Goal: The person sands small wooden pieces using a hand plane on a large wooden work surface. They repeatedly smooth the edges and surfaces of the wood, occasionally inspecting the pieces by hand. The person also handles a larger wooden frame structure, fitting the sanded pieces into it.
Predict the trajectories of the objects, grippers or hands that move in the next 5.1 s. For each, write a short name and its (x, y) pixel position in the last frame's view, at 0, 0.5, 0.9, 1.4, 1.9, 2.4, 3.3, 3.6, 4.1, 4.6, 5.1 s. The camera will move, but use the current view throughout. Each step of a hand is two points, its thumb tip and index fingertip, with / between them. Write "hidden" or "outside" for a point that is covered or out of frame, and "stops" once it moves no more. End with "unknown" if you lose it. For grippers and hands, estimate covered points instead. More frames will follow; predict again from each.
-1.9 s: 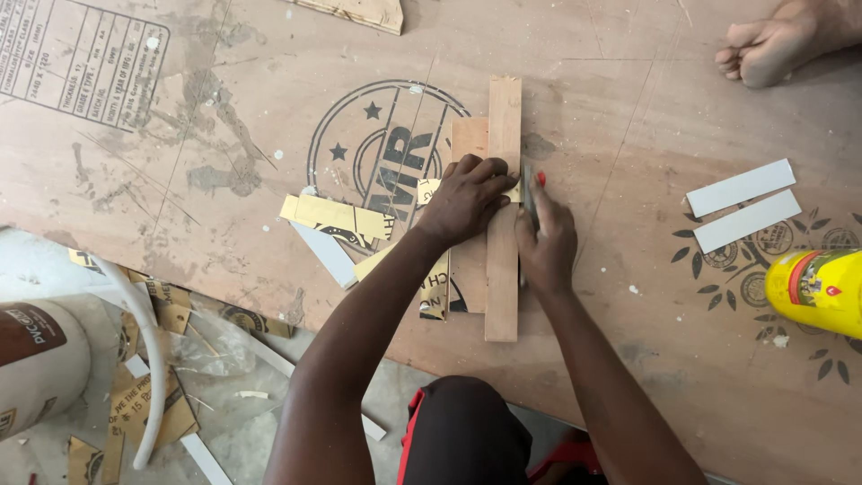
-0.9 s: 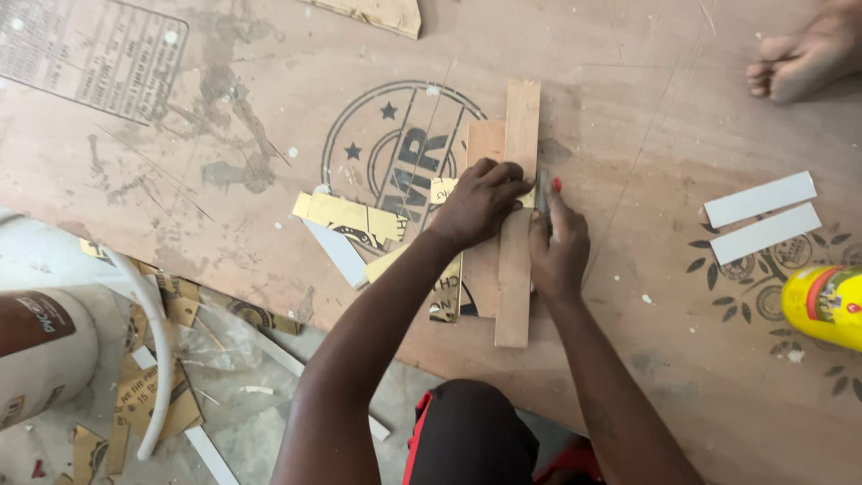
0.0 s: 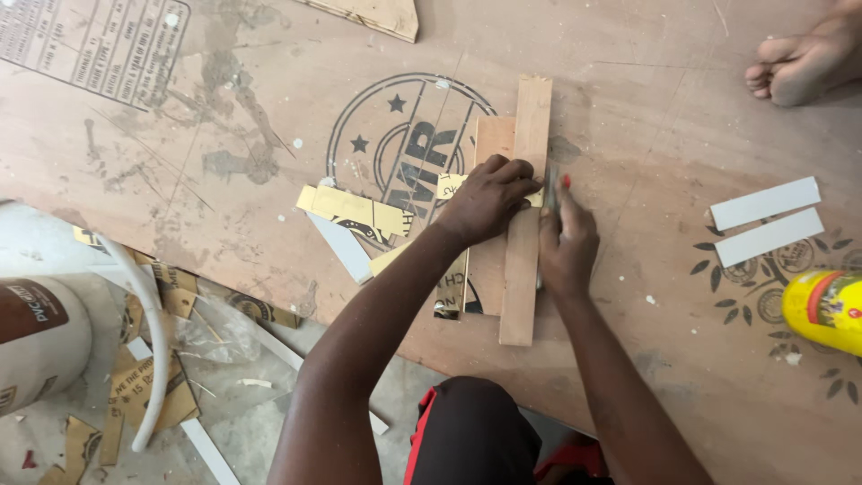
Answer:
gray sanding stone: (551, 202) (556, 166) (554, 203) (561, 164) (554, 211) (563, 172) (567, 174) (566, 189) (569, 150) (558, 256) hidden
small glossy laminate strip with yellow backing: (533, 198) (534, 198) (537, 197) (539, 203) (537, 200) (537, 206) (540, 208) (543, 208) (539, 211) (545, 172) (574, 287)
left hand: (526, 207)/(541, 184) (530, 208)/(537, 194) (529, 208)/(544, 185) (532, 212)/(542, 201) (529, 211)/(544, 188) (534, 215)/(544, 201) (538, 218)/(549, 203) (537, 219)/(551, 200) (534, 219)/(545, 206) (551, 190)/(558, 157) (609, 268)/(612, 225)
right hand: (546, 205)/(561, 175) (550, 192)/(565, 164) (549, 209)/(562, 178) (558, 187)/(573, 160) (551, 207)/(566, 181) (558, 194)/(575, 166) (564, 188)/(585, 158) (560, 198)/(574, 172) (565, 162)/(583, 131) (555, 252)/(580, 223) (603, 279)/(604, 264)

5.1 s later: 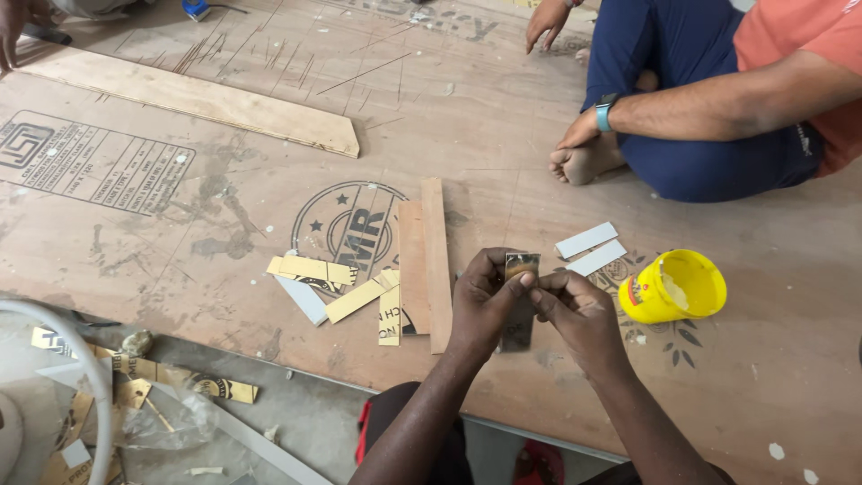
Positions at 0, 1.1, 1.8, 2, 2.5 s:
small glossy laminate strip with yellow backing: (519, 302) (548, 231) (536, 232) stops
left hand: (528, 275)/(521, 256) (533, 199)/(536, 180) (529, 196)/(529, 166) (530, 191)/(533, 175) (474, 173)/(513, 172)
right hand: (533, 294)/(530, 288) (566, 224)/(568, 217) (553, 224)/(553, 216) (550, 226)/(549, 217) (544, 225)/(545, 217)

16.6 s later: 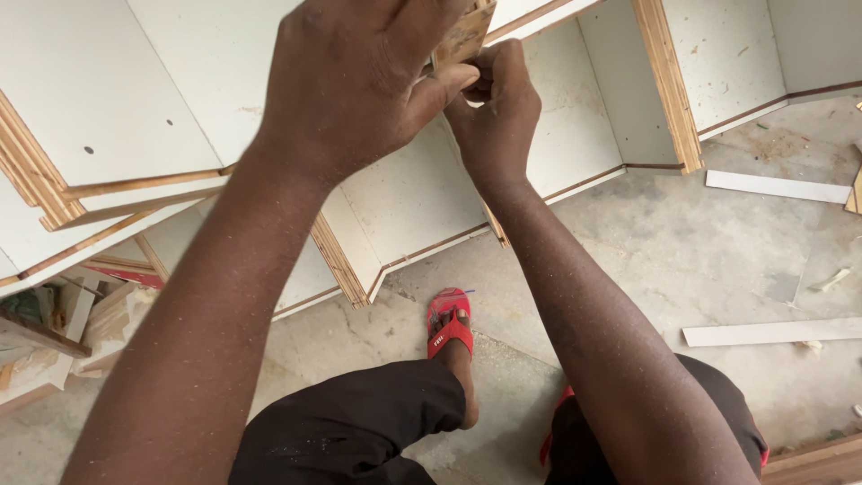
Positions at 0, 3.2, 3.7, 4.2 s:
wooden hand plane: (461, 32) hidden hidden (445, 74)

